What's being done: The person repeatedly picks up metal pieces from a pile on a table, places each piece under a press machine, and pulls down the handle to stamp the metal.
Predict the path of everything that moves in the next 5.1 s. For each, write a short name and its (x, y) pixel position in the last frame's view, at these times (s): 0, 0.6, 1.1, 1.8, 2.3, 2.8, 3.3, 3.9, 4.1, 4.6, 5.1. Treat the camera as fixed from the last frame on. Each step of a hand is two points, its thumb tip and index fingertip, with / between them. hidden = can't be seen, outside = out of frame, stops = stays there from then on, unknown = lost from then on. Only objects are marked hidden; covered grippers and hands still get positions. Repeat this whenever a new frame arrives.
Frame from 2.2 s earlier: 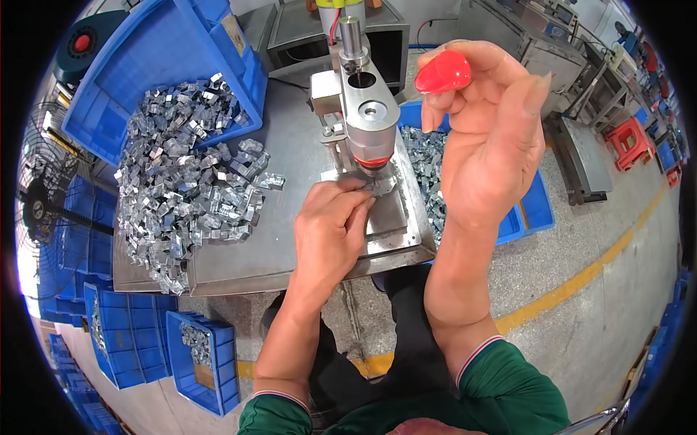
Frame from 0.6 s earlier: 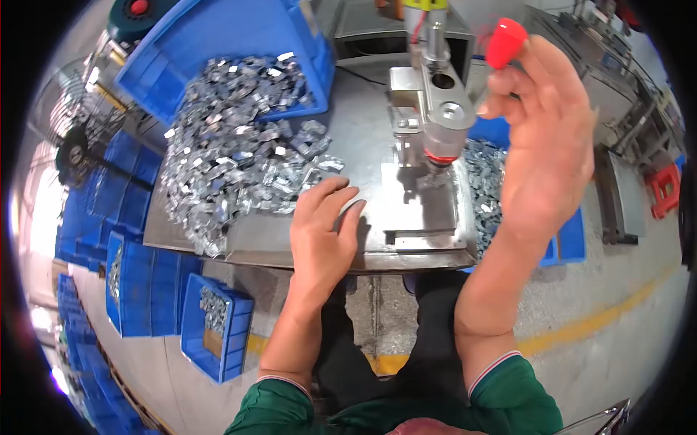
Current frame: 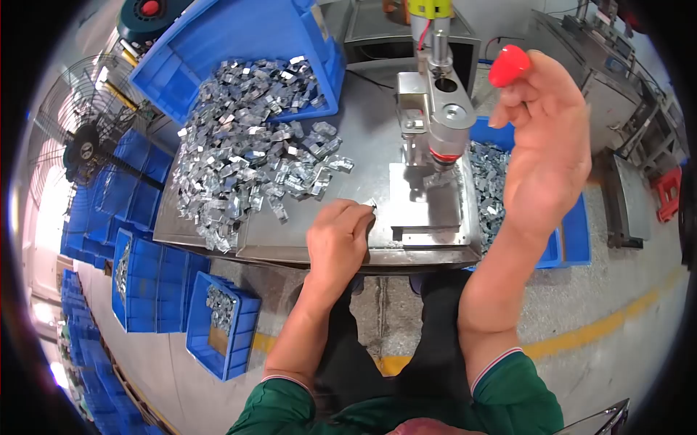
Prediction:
press lever with red grip: (509, 66) (511, 57) (511, 75) (507, 64) (511, 73) (517, 117) (513, 87) stops
small metal piece: (371, 210) (377, 202) (425, 192) (430, 181) (431, 181) (438, 183) (445, 186) (445, 184) (437, 182) (432, 180) (441, 187)
left hand: (365, 216)/(366, 209) (363, 213)/(360, 204) (408, 203)/(408, 196) (419, 193)/(418, 185) (419, 191)/(419, 184) unknown
right hand: (576, 110)/(531, 55) (568, 110)/(524, 50) (581, 110)/(526, 59) (573, 115)/(525, 53) (572, 111)/(525, 57) (592, 125)/(521, 70) (601, 129)/(528, 64) stops

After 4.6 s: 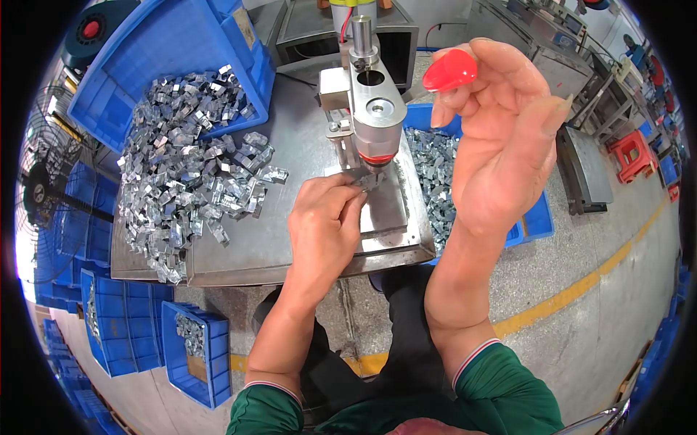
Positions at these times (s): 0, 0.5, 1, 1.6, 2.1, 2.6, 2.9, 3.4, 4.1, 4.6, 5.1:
press lever with red grip: (450, 71) (449, 70) (455, 103) (451, 80) (435, 31) (439, 32) (436, 32) (439, 33) (439, 30) (436, 34) (442, 46)
small metal piece: (370, 182) (380, 187) (385, 186) (380, 179) stops
small metal piece: hidden hidden hidden hidden hidden hidden hidden hidden (337, 205) (360, 201) (371, 192)
left hand: (360, 197)/(357, 189) (367, 200)/(366, 192) (369, 199)/(369, 191) (367, 193)/(364, 185) (366, 198)/(363, 185) (232, 240)/(220, 232) (242, 238)/(234, 232) (227, 240)/(214, 227) (318, 226)/(322, 220) (341, 217)/(340, 207) (355, 206)/(354, 196)
right hand: (569, 114)/(469, 42) (568, 111)/(471, 39) (567, 108)/(463, 46) (568, 112)/(471, 43) (568, 104)/(474, 29) (543, 84)/(474, 23) (514, 76)/(454, 27) (514, 75)/(459, 28) (498, 69)/(451, 37) (511, 73)/(447, 37) (534, 87)/(458, 37)

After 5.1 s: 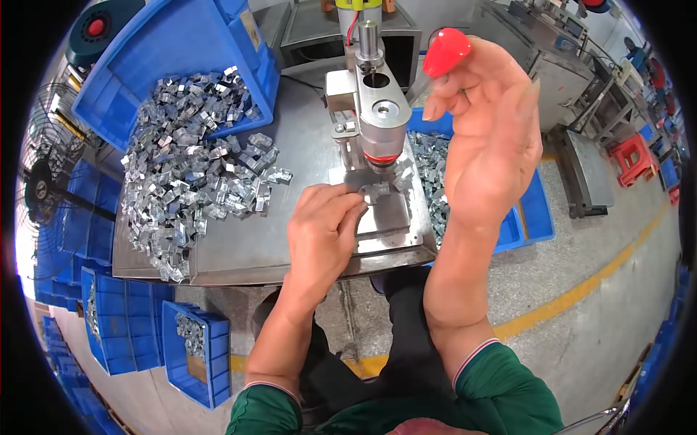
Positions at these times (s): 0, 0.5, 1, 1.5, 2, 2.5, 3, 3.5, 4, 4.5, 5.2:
press lever with red grip: (445, 52) (449, 58) (452, 77) (456, 99) (451, 73) (457, 109) (453, 66) (449, 62) (446, 53) (447, 58) (452, 72)
small metal piece: (375, 192) (379, 190) (378, 189) (384, 190) (391, 192) (389, 190) (387, 191) (387, 191) (387, 191) (387, 191) hidden
small metal piece: hidden hidden hidden hidden hidden hidden hidden (318, 204) (351, 209) (372, 191) (375, 182)
right hand: (532, 91)/(460, 43) (540, 96)/(461, 43) (545, 92)/(465, 56) (541, 91)/(467, 60) (546, 95)/(466, 52) (550, 92)/(464, 62) (541, 91)/(466, 47) (526, 74)/(464, 45) (528, 87)/(456, 45) (534, 92)/(455, 44) (546, 101)/(458, 48)

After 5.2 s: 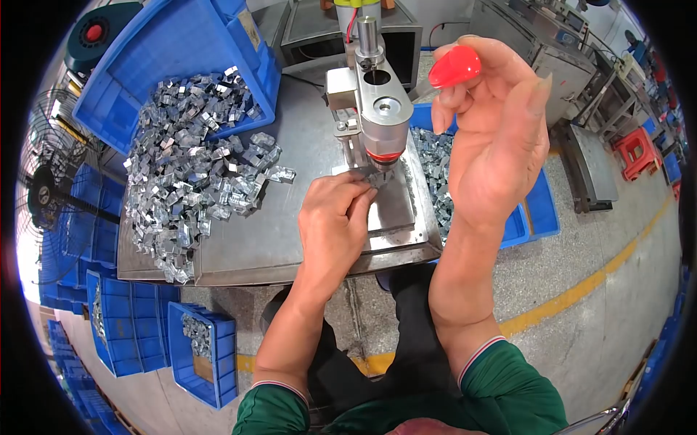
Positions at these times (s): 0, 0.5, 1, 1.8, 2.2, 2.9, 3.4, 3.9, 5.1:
press lever with red grip: (454, 66) (452, 65) (454, 69) (457, 79) (456, 74) (449, 49) (453, 53) (448, 52) (460, 105)
small metal piece: (379, 179) (383, 183) (394, 184) (389, 177) (389, 177) (385, 178) (385, 178) (385, 178) hidden
small metal piece: (281, 174) (281, 174) (281, 174) (281, 174) (281, 174) (323, 195) (325, 211) (307, 198) (383, 189)
left hand: (370, 194)/(366, 186) (370, 197)/(370, 187) (377, 197)/(379, 187) (376, 191)/(374, 183) (376, 193)/(373, 182) (314, 206)/(314, 196) (310, 223)/(310, 214) (296, 214)/(294, 208) (364, 202)/(366, 192)
right hand: (550, 95)/(459, 42) (557, 96)/(457, 44) (560, 95)/(459, 44) (565, 101)/(464, 49) (562, 93)/(464, 44) (541, 85)/(463, 37) (539, 87)/(467, 37) (534, 80)/(461, 39) (546, 94)/(453, 55)

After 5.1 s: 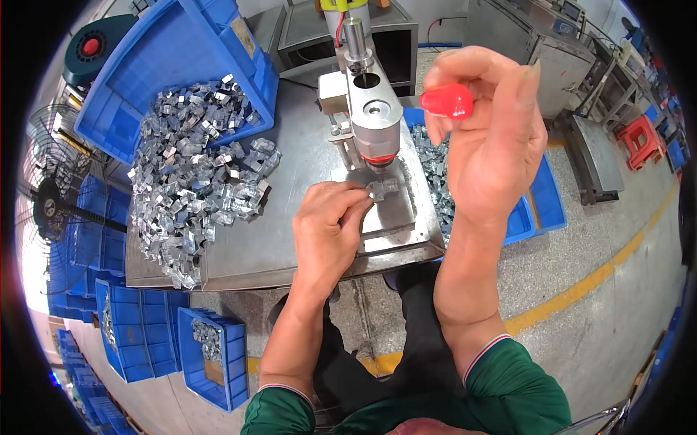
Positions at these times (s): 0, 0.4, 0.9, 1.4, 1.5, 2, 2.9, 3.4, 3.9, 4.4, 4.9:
press lever with red grip: (446, 101) (440, 74) (446, 101) (436, 59) (436, 59) (437, 63) (449, 64) (441, 59) (431, 45) (437, 56) (440, 68)
small metal piece: hidden hidden hidden hidden hidden hidden hidden (267, 207) (322, 206) (377, 189) (374, 184)
right hand: (536, 84)/(438, 51) (547, 89)/(444, 48) (543, 89)/(440, 50) (553, 91)/(444, 38) (552, 90)/(445, 39) (556, 89)/(445, 39) (555, 81)/(457, 34) (521, 70)/(446, 35) (520, 73)/(441, 36) (534, 84)/(444, 35) (540, 86)/(443, 42)

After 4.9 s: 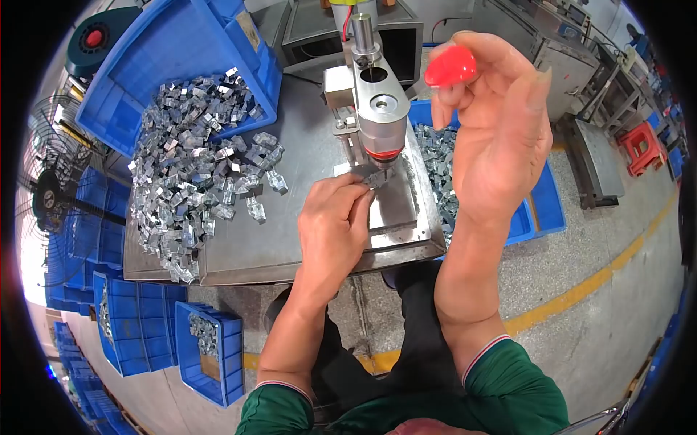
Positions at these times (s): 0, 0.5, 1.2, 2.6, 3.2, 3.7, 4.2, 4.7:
press lever with red grip: (450, 66) (447, 60) (456, 98) (444, 43) (439, 41) (441, 46) (445, 54) (451, 69)
small metal piece: (377, 181) (386, 181) (393, 180) (389, 174) stops
small metal piece: (256, 210) (256, 210) (256, 210) (256, 210) (334, 197) (371, 193) (380, 186) (384, 185)
left hand: (368, 195)/(365, 187) (372, 197)/(371, 188) (376, 195)/(376, 187) (273, 209)/(259, 202) (326, 218)/(324, 207) (353, 207)/(353, 197) (364, 199)/(363, 190) (368, 199)/(368, 189)
right hand: (548, 88)/(453, 40) (558, 93)/(453, 39) (558, 89)/(448, 50) (548, 73)/(453, 32) (527, 68)/(447, 35) (538, 77)/(448, 37) stops

